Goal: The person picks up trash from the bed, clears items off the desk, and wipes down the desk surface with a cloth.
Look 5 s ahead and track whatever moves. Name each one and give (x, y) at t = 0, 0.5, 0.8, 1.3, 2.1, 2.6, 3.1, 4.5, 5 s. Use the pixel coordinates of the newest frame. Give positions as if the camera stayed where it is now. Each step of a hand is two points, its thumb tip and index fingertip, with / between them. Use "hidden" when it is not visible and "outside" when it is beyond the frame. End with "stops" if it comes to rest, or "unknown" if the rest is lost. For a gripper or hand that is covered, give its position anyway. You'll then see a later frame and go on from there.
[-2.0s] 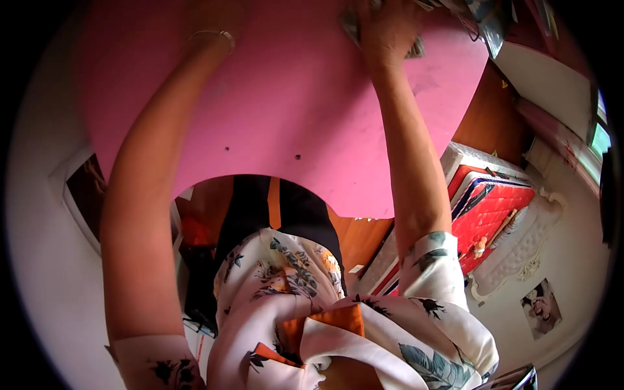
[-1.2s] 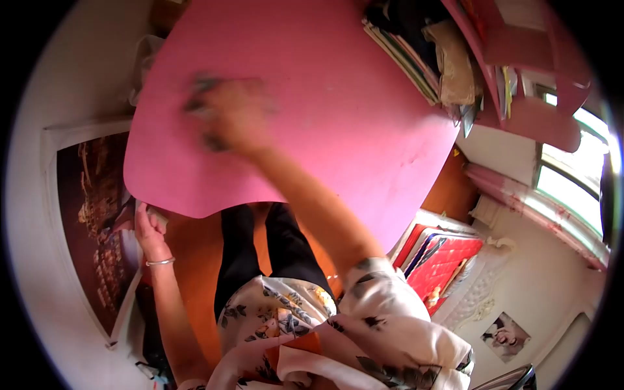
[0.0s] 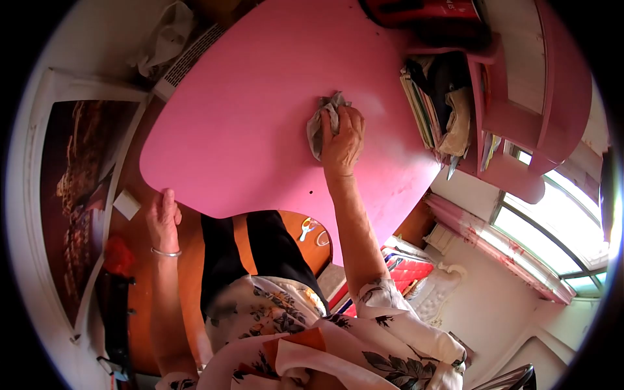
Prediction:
gray patterned cloth: (327, 123) (323, 131) (348, 81) (171, 161) (375, 173) (417, 174) (414, 171) (378, 170) (315, 137)
left hand: (167, 188)/(174, 197) (168, 188)/(175, 196) (169, 190)/(176, 194) (159, 201)/(165, 198) (188, 263)/(187, 261) (283, 256)/(279, 252) (251, 264)/(249, 261) (226, 272)/(226, 269) (224, 288)/(227, 286)
right hand: (324, 119)/(338, 109) (320, 130)/(336, 113) (347, 74)/(361, 67) (146, 174)/(138, 149) (362, 178)/(377, 165) (412, 168)/(425, 164) (414, 166)/(422, 163) (371, 172)/(383, 161) (302, 145)/(314, 119)

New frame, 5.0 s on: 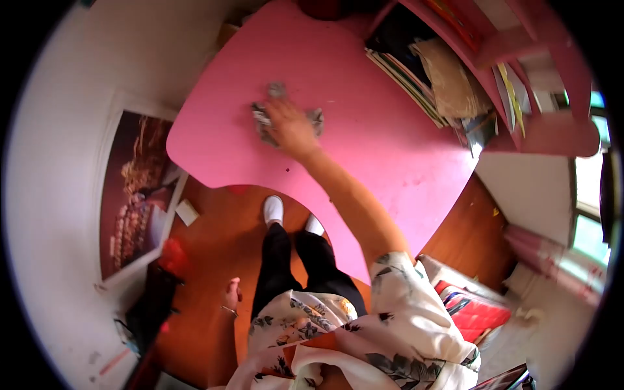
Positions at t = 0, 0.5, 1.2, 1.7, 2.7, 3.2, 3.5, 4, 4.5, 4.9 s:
gray patterned cloth: (281, 117) (322, 98) (372, 229) (431, 186) (390, 280) (368, 275) (377, 278) (375, 276) (418, 249) (379, 268)
left hand: (234, 279)/(239, 280) (258, 277)/(258, 269) (316, 228)/(319, 226) (339, 194)/(346, 190) (371, 241)/(374, 237) (368, 239)/(372, 238) (330, 205)/(337, 200) (261, 269)/(264, 259) (226, 292)/(224, 283) (209, 318)/(211, 314)
right hand: (271, 125)/(273, 101) (313, 100)/(316, 90) (357, 234)/(377, 215) (421, 183)/(446, 183) (395, 279)/(390, 281) (368, 272)/(364, 276) (380, 274)/(378, 283) (370, 277)/(386, 275) (410, 252)/(437, 246) (365, 276)/(377, 270)

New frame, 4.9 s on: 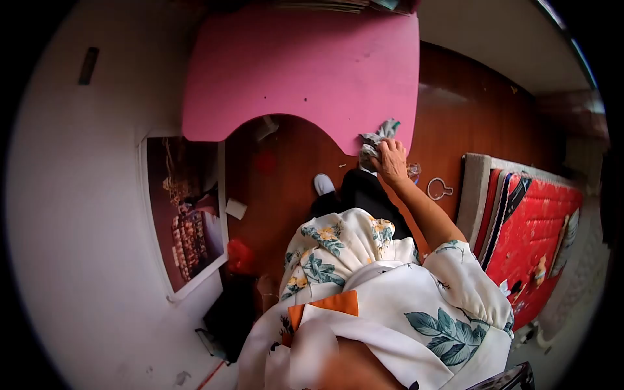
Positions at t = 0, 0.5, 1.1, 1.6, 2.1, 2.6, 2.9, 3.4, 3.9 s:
gray patterned cloth: (377, 142) (290, 103) (236, 55) (291, 81) (361, 123) (295, 66) (263, 66) (256, 68) (269, 67)
left hand: (269, 276)/(270, 273) (337, 279)/(335, 276) (385, 269)/(380, 267) (383, 256)/(380, 253) (358, 251)/(354, 249) (363, 240)/(359, 237) (362, 237)/(357, 233) (377, 242)/(374, 241) (360, 186)/(362, 182)
right hand: (370, 157)/(376, 145) (290, 112)/(282, 101) (234, 65)/(228, 59) (297, 83)/(278, 76) (375, 131)/(350, 123) (294, 69)/(283, 67) (260, 68)/(252, 61) (249, 69)/(249, 58) (260, 67)/(260, 57)

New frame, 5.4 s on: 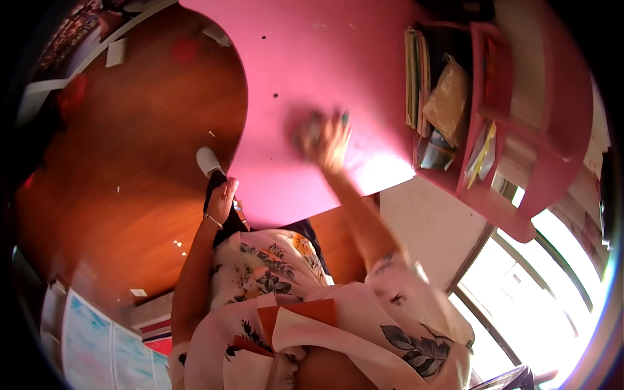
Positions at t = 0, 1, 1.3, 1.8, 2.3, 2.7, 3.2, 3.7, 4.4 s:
gray patterned cloth: (316, 135) (379, 113) (350, 173) (363, 176) (374, 164) (277, 189) (350, 87) (346, 45) (279, 138)
left hand: (234, 185)/(232, 184) (232, 179)/(235, 192) (232, 177)/(231, 194) (228, 178)/(226, 197) (151, 209)/(153, 214) (153, 253)/(154, 244) (198, 284)/(196, 279) outside outside
right hand: (304, 130)/(319, 113) (379, 102)/(384, 109) (351, 158)/(359, 156) (367, 160)/(374, 159) (367, 162)/(384, 153) (276, 201)/(269, 189) (346, 79)/(351, 72) (331, 32)/(339, 22) (273, 141)/(266, 132)

